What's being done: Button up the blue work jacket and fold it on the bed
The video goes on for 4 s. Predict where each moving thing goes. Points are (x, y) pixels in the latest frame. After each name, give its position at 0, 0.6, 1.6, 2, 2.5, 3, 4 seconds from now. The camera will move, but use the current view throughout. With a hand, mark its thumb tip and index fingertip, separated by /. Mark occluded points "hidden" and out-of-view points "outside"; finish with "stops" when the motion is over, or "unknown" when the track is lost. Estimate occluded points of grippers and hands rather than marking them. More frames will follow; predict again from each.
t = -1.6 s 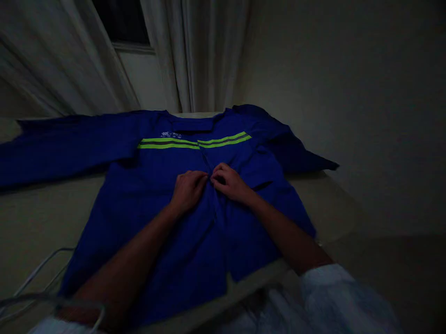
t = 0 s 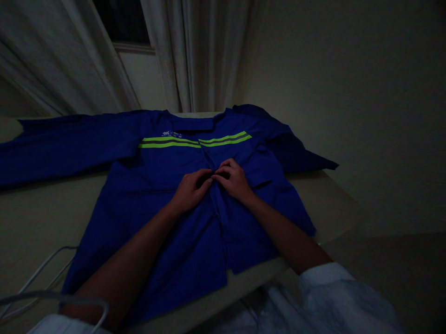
left hand: (211, 179)/(214, 173) (206, 182)/(215, 170) (204, 153)/(204, 155) (203, 152)/(204, 149) (203, 148)/(203, 157) (202, 149)/(203, 152) (202, 152)/(206, 149)
right hand: (212, 175)/(214, 176) (212, 177)/(210, 166) (207, 163)/(206, 160) (207, 160)/(207, 161) (206, 156)/(205, 158) (204, 155)/(204, 157) (205, 156)/(208, 155)

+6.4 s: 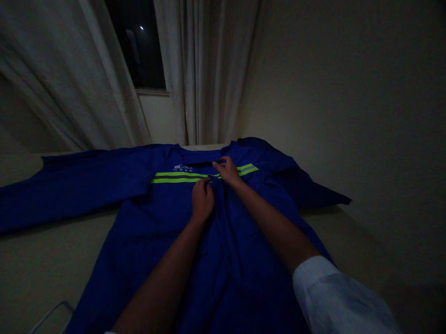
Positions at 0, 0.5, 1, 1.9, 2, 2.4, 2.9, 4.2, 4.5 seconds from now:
blue work jacket with reflective stripes: (217, 225) (217, 220) (215, 220) (236, 240) (229, 235) (229, 236) (228, 238) (220, 229) (220, 228)
left hand: (208, 185)/(213, 181) (209, 187)/(214, 183) (214, 190)/(218, 180) (261, 316)/(275, 312) outside unknown
right hand: (213, 163)/(219, 159) (208, 129)/(205, 131) (202, 136)/(203, 138) (243, 287)/(236, 260) (242, 286)/(236, 260) (243, 284)/(237, 261) (248, 274)/(252, 261) (242, 260)/(237, 259) (241, 263)/(240, 266)

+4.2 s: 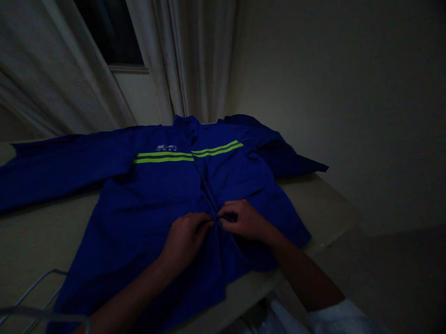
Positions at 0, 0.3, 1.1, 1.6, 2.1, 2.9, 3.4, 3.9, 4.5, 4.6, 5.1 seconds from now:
left hand: (211, 221)/(215, 224) (212, 224)/(215, 218) (212, 219)/(215, 217) (214, 224)/(215, 218) (215, 224)/(214, 217) (213, 217)/(210, 214) (211, 217)/(210, 213) (208, 242)/(223, 228) (204, 194)/(206, 198) (202, 194)/(206, 197) (203, 192)/(206, 184)
right hand: (221, 222)/(216, 221) (220, 224)/(219, 226) (218, 225)/(216, 222) (218, 225)/(216, 223) (219, 227)/(216, 226) (214, 225)/(213, 226) (212, 231)/(211, 218) (202, 210)/(206, 203) (216, 199)/(212, 194) (216, 198)/(212, 194) (214, 198)/(206, 191)

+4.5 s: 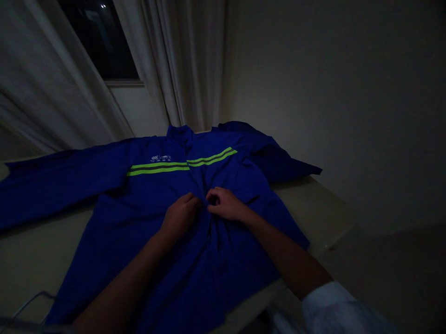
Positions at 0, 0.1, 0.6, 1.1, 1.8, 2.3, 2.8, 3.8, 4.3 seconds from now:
left hand: (198, 204)/(201, 207) (196, 203)/(200, 206) (197, 202)/(200, 193) (198, 201)/(200, 195) (200, 201)/(200, 197) (200, 202)/(200, 196) (200, 204)/(198, 195) (198, 201)/(195, 192) (196, 203)/(201, 188)
right hand: (211, 208)/(207, 203) (210, 207)/(206, 203) (208, 207)/(201, 200) (206, 205)/(200, 198) (202, 202)/(200, 200) (202, 201)/(200, 200) (201, 203)/(199, 202) (202, 205)/(202, 200) (201, 192)/(200, 192)

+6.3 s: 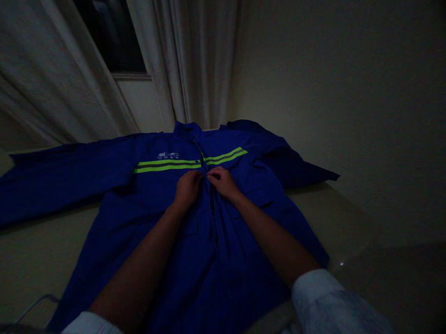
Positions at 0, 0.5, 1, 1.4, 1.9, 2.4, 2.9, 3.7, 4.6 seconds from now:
left hand: (200, 175)/(204, 178) (201, 176)/(204, 177) (199, 176)/(200, 172) (201, 178)/(201, 172) (200, 178)/(201, 171) (201, 176)/(198, 169) (199, 174)/(197, 169) (199, 173)/(196, 169) (199, 175)/(198, 173)

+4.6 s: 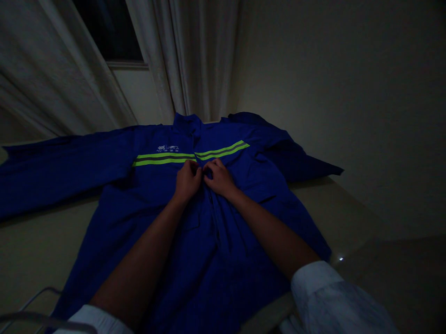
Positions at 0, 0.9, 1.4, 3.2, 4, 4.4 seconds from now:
blue work jacket with reflective stripes: (205, 206) (204, 206) (203, 206) (200, 198) (202, 193) (203, 195)
right hand: (204, 175)/(202, 171) (211, 172)/(205, 169) (214, 171)/(207, 166) (287, 128)/(293, 119) (199, 121)/(197, 117) (194, 144)/(192, 142)

